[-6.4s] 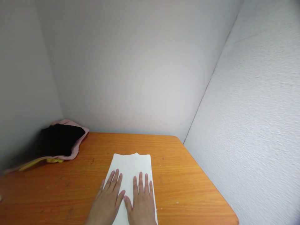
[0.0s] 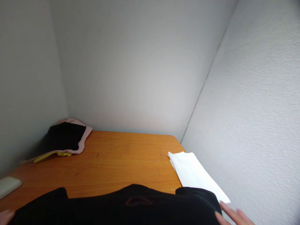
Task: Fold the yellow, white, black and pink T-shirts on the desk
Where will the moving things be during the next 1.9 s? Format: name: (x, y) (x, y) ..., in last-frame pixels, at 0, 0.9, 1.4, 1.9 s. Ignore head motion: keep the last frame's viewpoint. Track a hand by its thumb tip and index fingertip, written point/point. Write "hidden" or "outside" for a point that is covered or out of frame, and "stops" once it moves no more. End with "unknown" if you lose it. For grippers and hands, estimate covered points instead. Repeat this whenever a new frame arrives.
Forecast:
black WE11DONE T-shirt: hidden (124, 155) (126, 179) (124, 179)

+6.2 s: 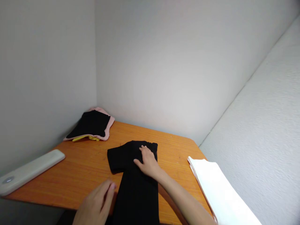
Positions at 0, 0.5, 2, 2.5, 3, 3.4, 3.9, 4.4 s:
black WE11DONE T-shirt: (138, 181) (138, 181) hidden (151, 173) (155, 176) stops
right hand: (135, 160)/(139, 149) (130, 175)/(139, 157) (122, 168)/(131, 149) (115, 189)/(129, 163) (119, 211)/(124, 186) (128, 185)/(133, 163) (130, 209)/(134, 179) outside/(144, 201)

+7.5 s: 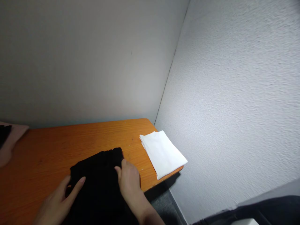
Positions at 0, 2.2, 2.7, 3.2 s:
black WE11DONE T-shirt: (97, 187) hidden hidden (160, 154)
black Chanel logo T-shirt: (4, 134) outside outside (39, 203)
left hand: (81, 177)/(76, 179) outside outside outside/(38, 210)

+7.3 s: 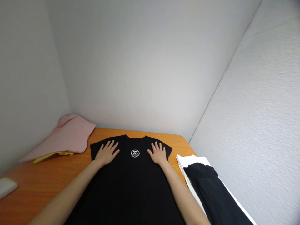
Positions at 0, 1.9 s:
black Chanel logo T-shirt: (130, 184) (127, 194)
left hand: (119, 151)/(118, 144) outside
right hand: (148, 150)/(153, 144) (169, 140)/(171, 138)

